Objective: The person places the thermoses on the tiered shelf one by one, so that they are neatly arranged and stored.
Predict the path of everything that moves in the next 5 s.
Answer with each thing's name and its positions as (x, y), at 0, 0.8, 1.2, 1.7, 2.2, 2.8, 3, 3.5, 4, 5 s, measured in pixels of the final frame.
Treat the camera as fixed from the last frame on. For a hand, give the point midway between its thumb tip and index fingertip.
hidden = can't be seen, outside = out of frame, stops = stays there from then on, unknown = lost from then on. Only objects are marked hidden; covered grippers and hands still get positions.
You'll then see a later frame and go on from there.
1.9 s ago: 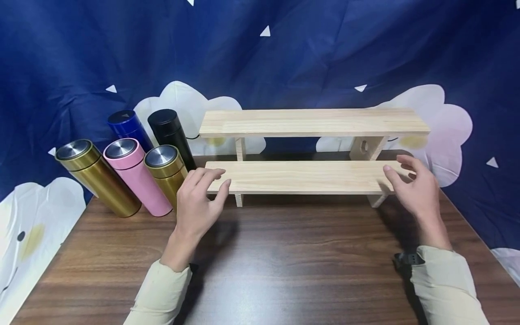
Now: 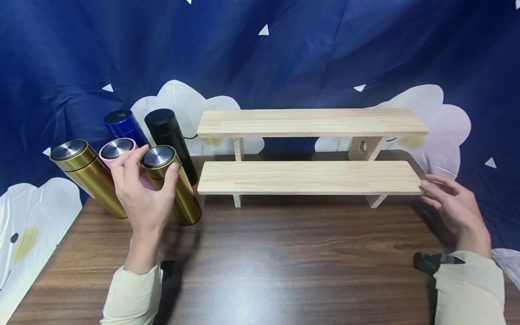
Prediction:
gold thermos: (176, 185) (176, 185) (176, 185) (175, 184) (175, 184) (183, 179) (186, 177) (192, 165) (194, 152) (213, 128)
left hand: (167, 155) (165, 162) (170, 171) (175, 177) (176, 176) (186, 170) (190, 166) (197, 153) (202, 143) (226, 120)

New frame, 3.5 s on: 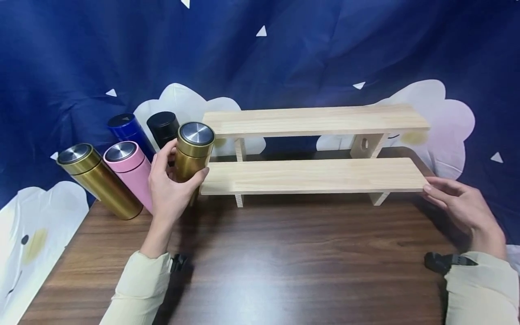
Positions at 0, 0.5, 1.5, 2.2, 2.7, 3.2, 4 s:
gold thermos: (190, 164) (192, 152) (211, 128) (217, 119) (225, 107) (231, 94) (234, 74)
left hand: (198, 154) (202, 143) (225, 120) (233, 109) (238, 98) (246, 85) (242, 58)

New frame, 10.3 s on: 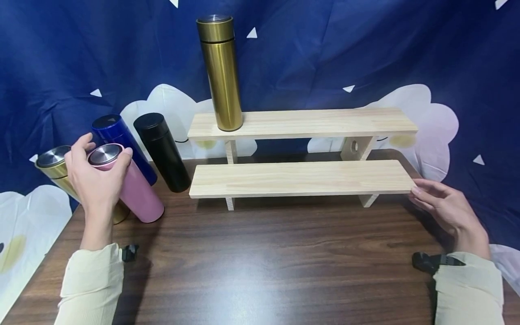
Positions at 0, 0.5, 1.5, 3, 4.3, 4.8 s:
pink thermos: (129, 184) (129, 184) (129, 184) (131, 182) (151, 165) (165, 161)
left hand: (117, 142) (116, 154) (128, 177) (136, 175) (159, 163) (172, 155)

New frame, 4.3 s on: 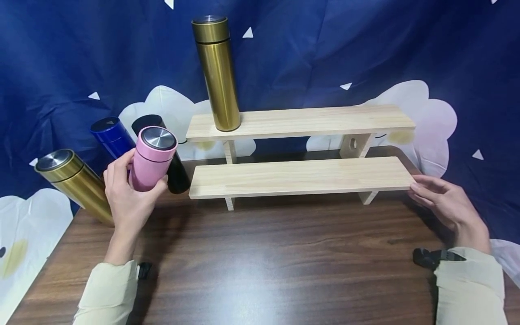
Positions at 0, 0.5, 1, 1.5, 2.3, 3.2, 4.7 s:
pink thermos: (149, 166) (163, 162) (174, 154) (189, 146) (204, 135) (224, 125) (259, 112)
left hand: (157, 164) (170, 156) (181, 147) (195, 141) (213, 130) (233, 121) (270, 109)

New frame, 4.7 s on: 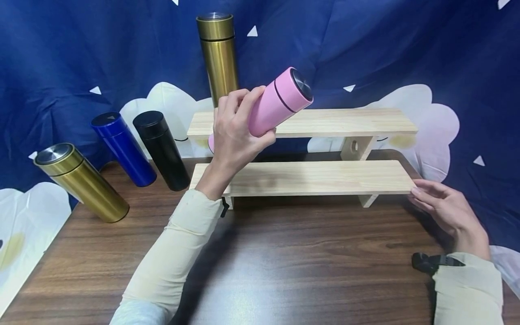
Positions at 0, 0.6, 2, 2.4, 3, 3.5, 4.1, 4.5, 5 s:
pink thermos: (262, 112) (279, 103) (280, 73) (279, 72) stops
left hand: (274, 108) (289, 100) (285, 63) (284, 60) (287, 54) (286, 56) (282, 59) (279, 70) (274, 93)

